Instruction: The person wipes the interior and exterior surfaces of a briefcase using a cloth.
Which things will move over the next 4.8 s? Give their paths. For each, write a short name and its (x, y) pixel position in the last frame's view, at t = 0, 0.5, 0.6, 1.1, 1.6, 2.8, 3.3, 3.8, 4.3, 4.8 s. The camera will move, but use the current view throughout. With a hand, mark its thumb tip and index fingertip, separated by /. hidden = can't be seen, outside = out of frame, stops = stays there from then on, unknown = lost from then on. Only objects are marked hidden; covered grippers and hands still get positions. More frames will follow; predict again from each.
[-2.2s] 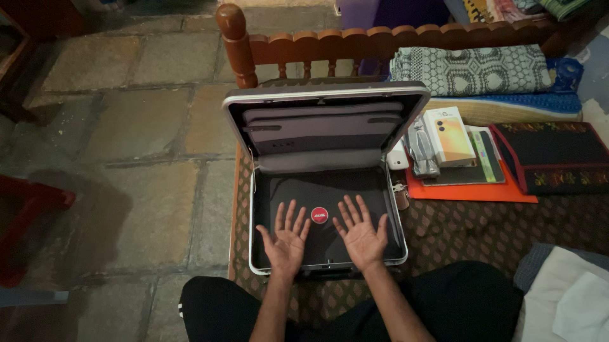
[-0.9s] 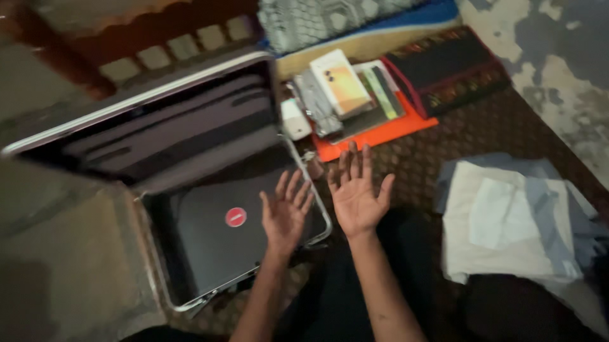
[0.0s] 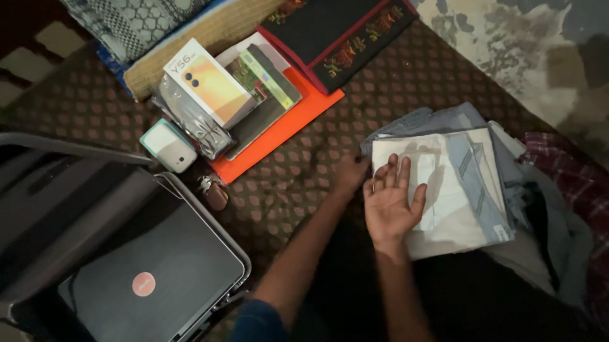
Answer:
grey checked cloth: (392, 131) (340, 153) (317, 160) (196, 245) (95, 328) (49, 320) outside (35, 337) outside (16, 333)
grey hard-shell briefcase: (109, 242) (109, 242) (109, 242) (109, 242) (109, 242) (95, 249) (104, 240) (112, 236) (123, 225) (117, 224)
left hand: (369, 157)/(362, 157) (319, 139)/(321, 143) (289, 144)/(297, 137) (164, 236)/(191, 214) (98, 318)/(127, 284) (69, 336)/(62, 313) (75, 330)/(74, 306) (86, 325)/(78, 306) (65, 334)/(85, 297) (88, 319)/(80, 302)
right hand: (426, 186)/(406, 158) (391, 187)/(377, 168) (365, 181)/(364, 160) (239, 205)/(235, 191) (163, 269)/(170, 218) (105, 276)/(81, 263) (139, 313)/(114, 330) (110, 297)/(80, 288) (94, 313)/(72, 294) (102, 295)/(71, 276)

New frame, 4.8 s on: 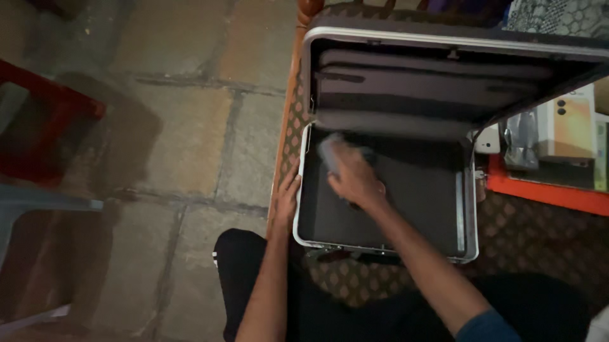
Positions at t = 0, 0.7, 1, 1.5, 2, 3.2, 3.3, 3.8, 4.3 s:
grey checked cloth: (339, 157) (390, 168) (343, 154) (324, 157) (402, 170) (321, 231) (333, 221) (404, 178) (394, 173)
left hand: (299, 178)/(298, 162) (300, 177)/(300, 162) (301, 179)/(300, 163) (301, 180)/(301, 163) (301, 180)/(301, 162) (300, 177)/(301, 163) (301, 178)/(302, 163) (297, 179)/(297, 162) (394, 187)/(393, 172)
right hand: (333, 175)/(332, 146) (401, 168)/(406, 159) (342, 174)/(345, 152) (326, 167)/(319, 151) (401, 168)/(415, 164) (324, 236)/(308, 226) (325, 214)/(314, 204) (412, 164)/(417, 167) (393, 183)/(401, 163)

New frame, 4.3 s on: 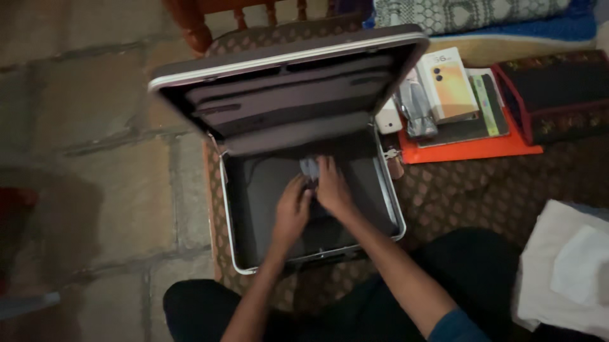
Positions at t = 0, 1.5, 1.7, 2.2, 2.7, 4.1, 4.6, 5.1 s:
grey checked cloth: (310, 175) (357, 151) (361, 162) (362, 164) (358, 207) (369, 157) (345, 152) (277, 192)
grey hard-shell briefcase: (300, 152) (301, 145) (302, 145) (298, 144) (297, 139) (303, 148) (312, 145) (308, 144)
left hand: (308, 191)/(304, 177) (363, 148)/(367, 128) (367, 161)/(370, 149) (357, 164)/(352, 148) (353, 201)/(355, 183) (271, 57)/(252, 42) (287, 61)/(270, 47) (287, 60)/(265, 43)
right hand: (317, 182)/(318, 161) (388, 173)/(389, 156) (388, 172)/(389, 157) (392, 167)/(387, 156) (391, 164)/(388, 152) (372, 168)/(369, 146) (331, 160)/(339, 148) (276, 186)/(273, 176)

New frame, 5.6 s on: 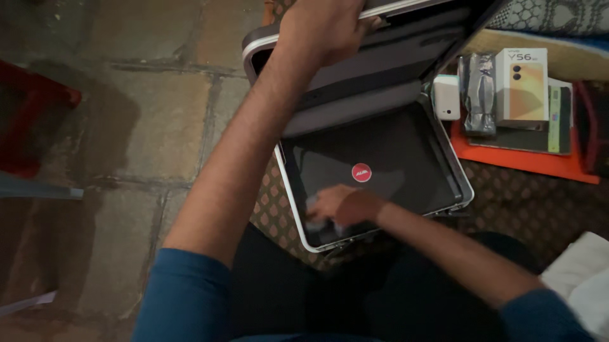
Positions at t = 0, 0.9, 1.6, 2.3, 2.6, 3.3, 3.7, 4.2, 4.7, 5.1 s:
grey checked cloth: (325, 222) (461, 203) (340, 202) (327, 232) (344, 195) (313, 207) (337, 201) (303, 169) (307, 163) (311, 180)
grey hard-shell briefcase: (360, 123) (375, 123) (384, 119) (375, 132) (373, 132) (380, 124) (377, 123) (373, 132) (362, 129) (360, 126)
left hand: (378, 21)/(359, 11) (364, 61)/(364, 5) (390, 63)/(401, 3) (387, 57)/(391, 2) (383, 58)/(383, 8) (380, 48)/outside (364, 41)/outside (311, 58)/(301, 32) (310, 58)/(295, 32) (300, 55)/(296, 24)
right hand: (336, 220)/(313, 224) (444, 189)/(452, 185) (341, 191)/(331, 190) (302, 211)/(293, 202) (350, 187)/(345, 170) (314, 205)/(310, 185) (350, 194)/(340, 192) (280, 177)/(285, 174) (268, 166)/(276, 164) (288, 187)/(286, 170)

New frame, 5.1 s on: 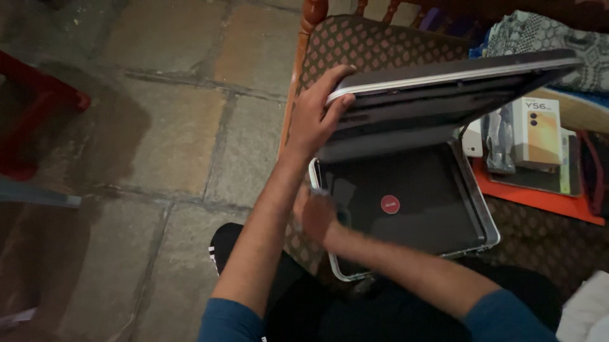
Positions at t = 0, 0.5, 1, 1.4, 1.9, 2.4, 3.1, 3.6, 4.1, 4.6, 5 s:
grey checked cloth: (328, 204) (314, 173) (325, 182) (337, 199) (332, 199) (327, 169) (332, 184) (326, 171) (334, 199) (328, 174) (338, 184)
grey hard-shell briefcase: (402, 161) (409, 161) (409, 161) (432, 151) (437, 151) (430, 146) (426, 150) (420, 150) (413, 147) (415, 150) (409, 151)
left hand: (352, 94)/(350, 67) (301, 176)/(297, 168) (321, 174)/(306, 164) (323, 187)/(317, 179) (318, 191)/(314, 182) (316, 160)/(312, 155) (323, 174)/(318, 162) (318, 158)/(314, 153) (335, 211)/(315, 189) (328, 177)/(316, 168) (332, 192)/(316, 177)
right hand: (305, 209)/(304, 192) (313, 198)/(307, 179) (363, 141)/(374, 107) (390, 81)/(401, 46) (377, 93)/(403, 51) (373, 97)/(400, 52) (374, 101)/(395, 58) (373, 101)/(395, 60) (372, 101)/(398, 58) (370, 106)/(393, 64) (367, 107)/(390, 65)

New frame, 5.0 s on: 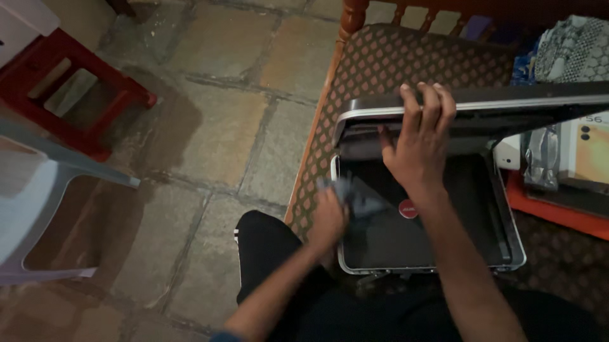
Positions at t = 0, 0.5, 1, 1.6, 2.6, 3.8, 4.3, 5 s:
grey checked cloth: (354, 199) (348, 223) (337, 176) (343, 202) (363, 236) (491, 331) (416, 331) (421, 327)
grey hard-shell briefcase: (423, 173) (422, 174) (421, 173) (417, 164) (418, 163) (417, 159) (422, 163) (418, 158)
left hand: (347, 205)/(332, 189) (349, 243)/(331, 215) (340, 183)/(327, 168) (344, 213)/(329, 194) (371, 256)/(368, 230) (371, 279)/(370, 261) (398, 288)/(389, 271) (336, 64)/(343, 61)
right hand: (383, 127)/(405, 90) (380, 126)/(404, 90) (380, 123)/(398, 83) (383, 103)/(402, 57) (362, 278)/(382, 220) (522, 332)/(483, 290) (423, 292)/(430, 277) (429, 294)/(426, 274)

